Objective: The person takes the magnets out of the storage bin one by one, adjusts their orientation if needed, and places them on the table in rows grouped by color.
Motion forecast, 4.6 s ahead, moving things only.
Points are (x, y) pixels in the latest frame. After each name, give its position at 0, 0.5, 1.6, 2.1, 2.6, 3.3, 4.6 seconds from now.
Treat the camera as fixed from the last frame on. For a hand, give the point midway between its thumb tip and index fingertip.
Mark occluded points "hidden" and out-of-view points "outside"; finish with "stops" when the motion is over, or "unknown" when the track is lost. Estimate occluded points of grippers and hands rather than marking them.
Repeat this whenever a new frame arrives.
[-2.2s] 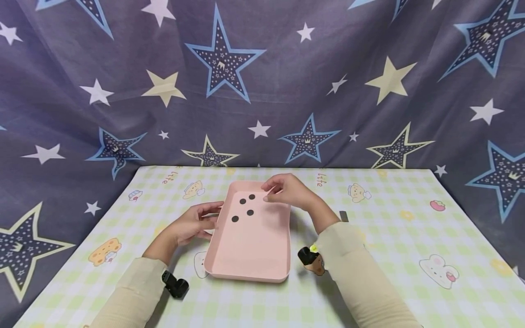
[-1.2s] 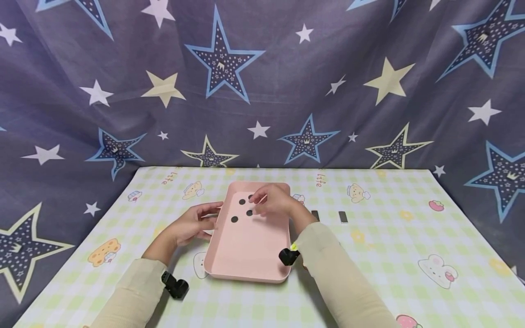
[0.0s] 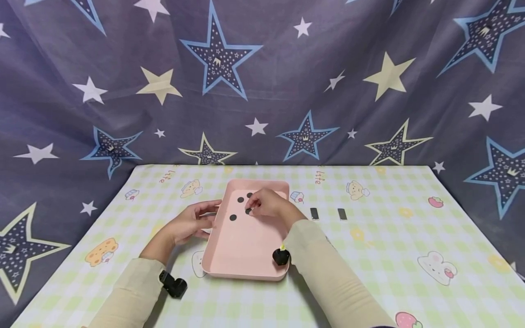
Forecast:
round black magnet: (248, 210) (248, 208) (252, 199) (260, 200) (270, 201) (284, 206) (300, 231)
right hand: (243, 211) (243, 208) (246, 199) (254, 200) (264, 202) (277, 206) (294, 232)

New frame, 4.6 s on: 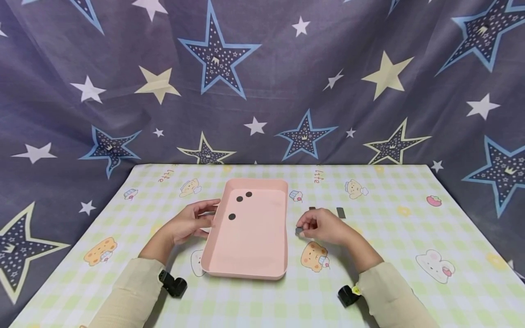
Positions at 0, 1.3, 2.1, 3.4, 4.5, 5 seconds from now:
right hand: (293, 231) (293, 221) (279, 204) (249, 198) (233, 209) (234, 212)

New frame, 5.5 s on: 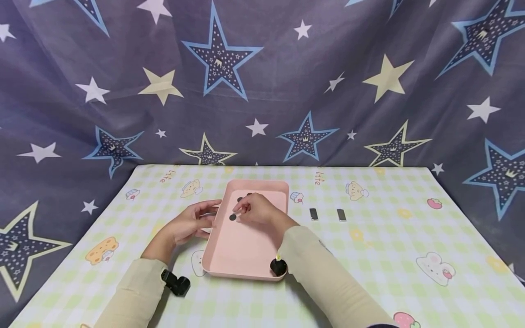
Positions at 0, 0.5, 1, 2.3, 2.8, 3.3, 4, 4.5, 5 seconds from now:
round black magnet: (232, 217) (232, 217) (234, 217) (235, 206) (243, 206) (251, 209) (272, 211) (285, 212) (297, 216)
right hand: (230, 215) (227, 217) (229, 218) (230, 208) (238, 206) (246, 210) (267, 212) (279, 212) (290, 216)

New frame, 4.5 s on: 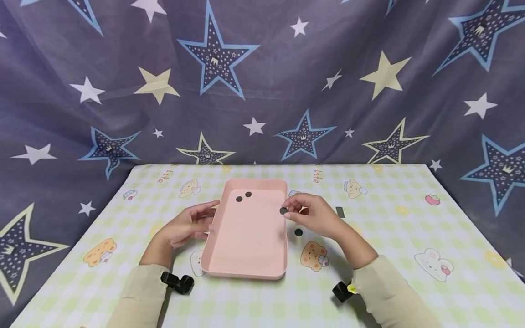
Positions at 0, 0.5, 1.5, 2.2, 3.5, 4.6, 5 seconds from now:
round black magnet: (284, 210) (296, 215) (315, 222) (317, 231) stops
right hand: (277, 211) (289, 215) (308, 223) (311, 232) (305, 216) (271, 205) (261, 198)

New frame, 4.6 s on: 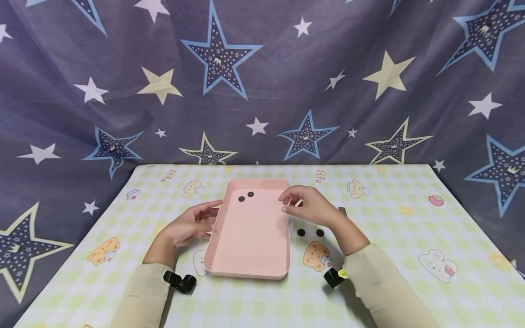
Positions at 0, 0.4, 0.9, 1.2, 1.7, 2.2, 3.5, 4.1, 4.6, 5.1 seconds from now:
right hand: (274, 205) (263, 198) (252, 193) (248, 191) (245, 193) (240, 196) (237, 201) (238, 200) (238, 197) (241, 197)

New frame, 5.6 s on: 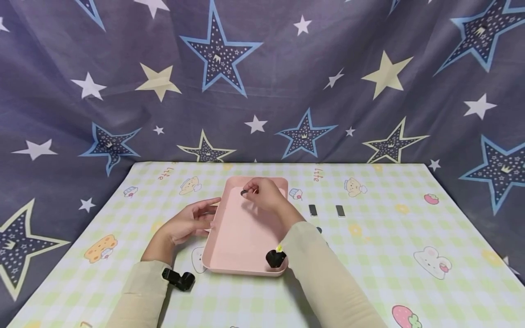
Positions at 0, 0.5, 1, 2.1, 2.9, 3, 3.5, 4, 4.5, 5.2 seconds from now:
round black magnet: (244, 191) (245, 190) (249, 192) (260, 192) (270, 196) (272, 197) (281, 199) (287, 201) (300, 202) (316, 207)
right hand: (238, 193) (239, 190) (244, 193) (253, 192) (264, 196) (266, 197) (274, 199) (280, 201) (292, 203) (309, 207)

